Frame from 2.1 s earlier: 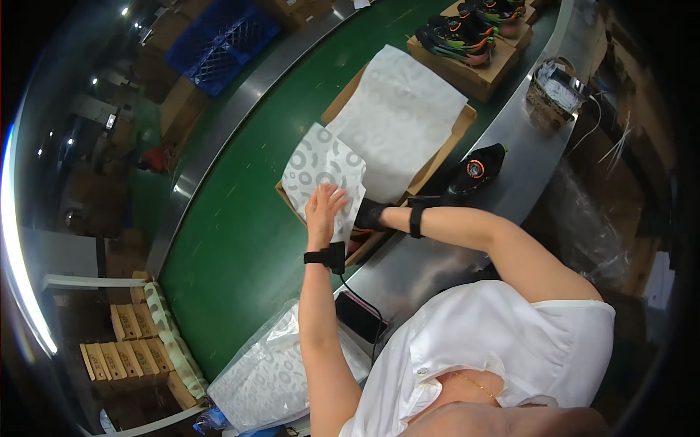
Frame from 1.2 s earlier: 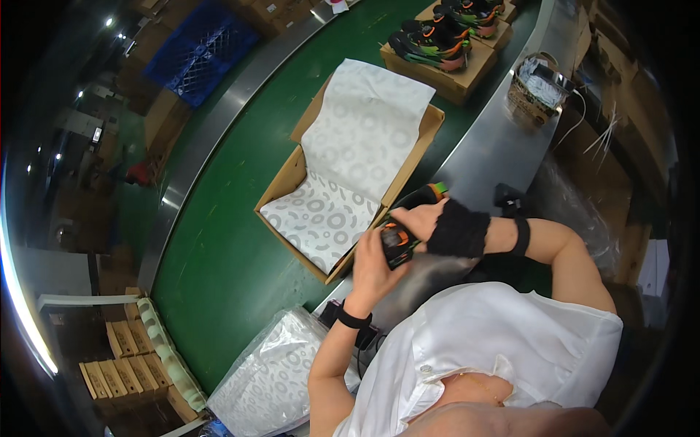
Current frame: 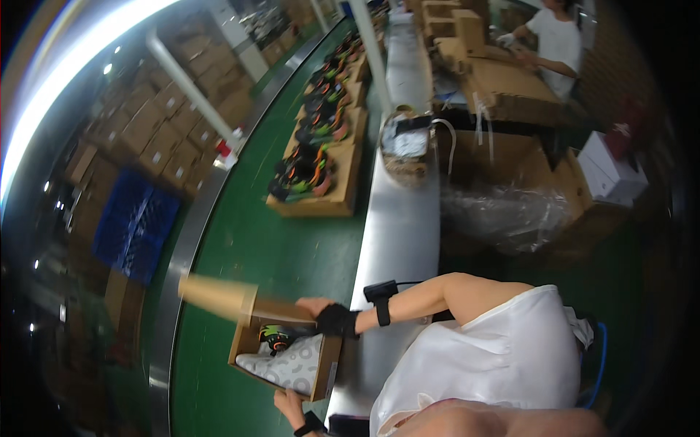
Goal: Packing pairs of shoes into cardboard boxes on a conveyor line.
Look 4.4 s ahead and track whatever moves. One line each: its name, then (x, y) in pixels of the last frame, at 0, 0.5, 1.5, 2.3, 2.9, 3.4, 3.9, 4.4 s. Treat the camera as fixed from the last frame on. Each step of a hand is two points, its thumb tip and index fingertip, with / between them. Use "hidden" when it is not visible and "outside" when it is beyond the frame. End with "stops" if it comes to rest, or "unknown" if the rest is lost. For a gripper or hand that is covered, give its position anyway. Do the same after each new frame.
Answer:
brown 361° kids shoebox: (279, 344) (366, 307) (402, 263) (429, 232) (427, 234) (431, 230) (457, 200) (442, 207)
left hand: (290, 390)/(287, 391) (290, 341)/(300, 340) (357, 320)/(360, 313) (381, 305)/(378, 306) (376, 311)/(375, 307) (380, 305)/(378, 302) unknown
right hand: (315, 320)/(304, 307) (424, 298)/(411, 304) (419, 274)/(410, 279) (446, 256)/(438, 258) (448, 249)/(440, 250) (449, 251)/(442, 253) (448, 250)/(439, 250) (443, 257)/(433, 257)

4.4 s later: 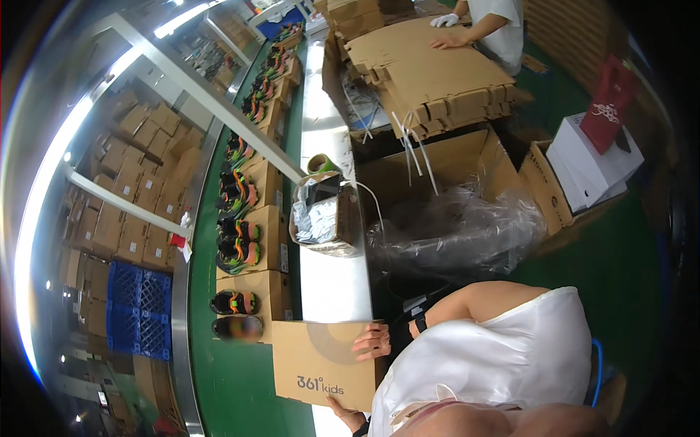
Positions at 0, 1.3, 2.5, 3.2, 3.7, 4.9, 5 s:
brown 361° kids shoebox: (327, 364) (326, 365) outside hidden hidden hidden hidden
black and green kids' sneaker: (237, 328) (237, 328) (237, 328) (237, 328) (237, 328) (296, 397) (338, 407)
black and green kids' sneaker: (235, 303) (235, 303) (235, 303) (235, 303) (235, 303) (270, 381) (306, 400)
right hand: (372, 352)/(360, 359) (368, 238)/(335, 243) (336, 386)/(320, 382) (381, 353)/(374, 350) (382, 347)/(375, 342) (302, 373)/(302, 365) (330, 380)/(329, 374)

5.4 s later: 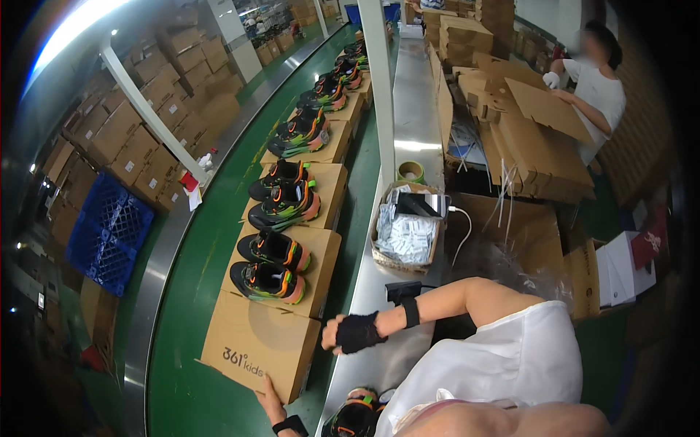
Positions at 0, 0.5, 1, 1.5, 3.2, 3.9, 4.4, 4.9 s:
brown 361° kids shoebox: (260, 347) (276, 273) (264, 311) (279, 345) (261, 377) stops
left hand: (265, 378)/(258, 378) (282, 306)/(274, 306) (275, 356)/(245, 346) (278, 430)/(254, 422) unknown
right hand: (340, 356)/(326, 351) (307, 304)/(289, 296) (312, 332)/(287, 298) (340, 294)/(337, 293) (397, 246)/(392, 245) (388, 247)/(384, 249) (391, 246)/(383, 239) (396, 240)/(393, 240)

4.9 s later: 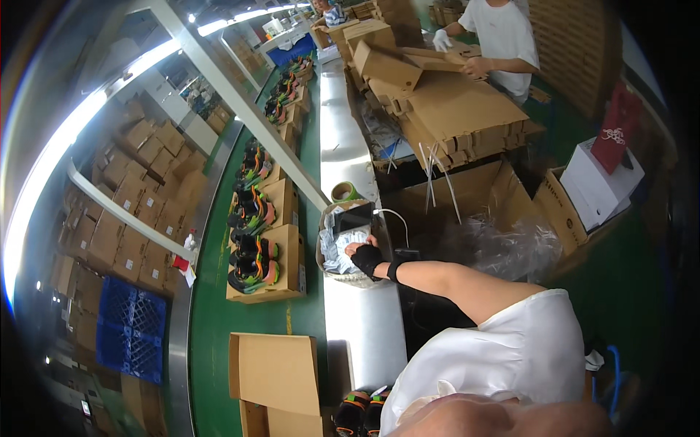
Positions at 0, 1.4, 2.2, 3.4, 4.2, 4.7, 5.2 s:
black and green kids' sneaker: (377, 413) (377, 413) (377, 413) (377, 413) (377, 413) (389, 421) outside
white patterned tissue sheet: hidden hidden hidden outside (260, 412) (271, 412) outside
small white desiccant packet: hidden hidden (286, 421) outside outside hidden hidden
right hand: (349, 252)/(349, 253) (353, 239)/(351, 238) (300, 430)/(288, 415) outside (283, 307)/(279, 279) (409, 413)/(404, 406) outside

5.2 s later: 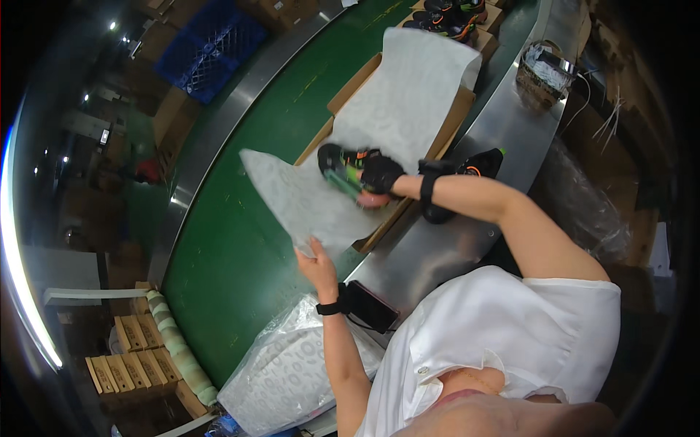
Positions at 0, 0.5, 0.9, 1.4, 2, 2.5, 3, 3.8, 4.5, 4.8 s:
brown 361° kids shoebox: (377, 186) (377, 186) (377, 186) (377, 186) (377, 186) (377, 186) (377, 186) (329, 208) (416, 182) (447, 170)
black and green kids' sneaker: (468, 178) (468, 178) (455, 191) (365, 220) (304, 227) hidden hidden hidden hidden hidden
white patterned tissue sheet: (366, 147) (377, 136) (364, 144) (328, 164) (337, 193) (314, 185) (323, 209) hidden hidden hidden
left hand: (317, 237)/(307, 232) (375, 207)/(364, 190) (380, 203)/(362, 184) (383, 252)/(360, 232) (292, 239)/(304, 223) (328, 205)/(336, 202) (318, 247)/(293, 247) (314, 247)/(322, 245) unknown
right hand: (356, 174)/(361, 168) (413, 127)/(423, 119) (466, 198)/(460, 163) (398, 204)/(374, 180) (364, 162)/(359, 158) (360, 208)/(343, 201) (398, 222)/(406, 224) (372, 227)/(356, 223) (457, 233)/(439, 216) (473, 235)/(464, 223)

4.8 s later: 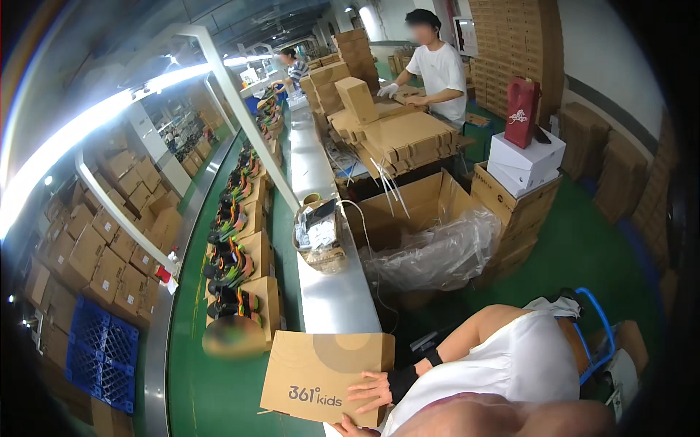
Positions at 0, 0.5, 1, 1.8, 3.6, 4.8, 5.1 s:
brown 361° kids shoebox: (326, 377) (339, 330) (344, 320) hidden hidden hidden hidden
right hand: (375, 405)/(359, 408) (372, 342)/(360, 326) (359, 342)/(342, 330) (398, 370)/(385, 374) (406, 180)/(392, 186) (339, 274)/(333, 272) (252, 317)/(249, 311)

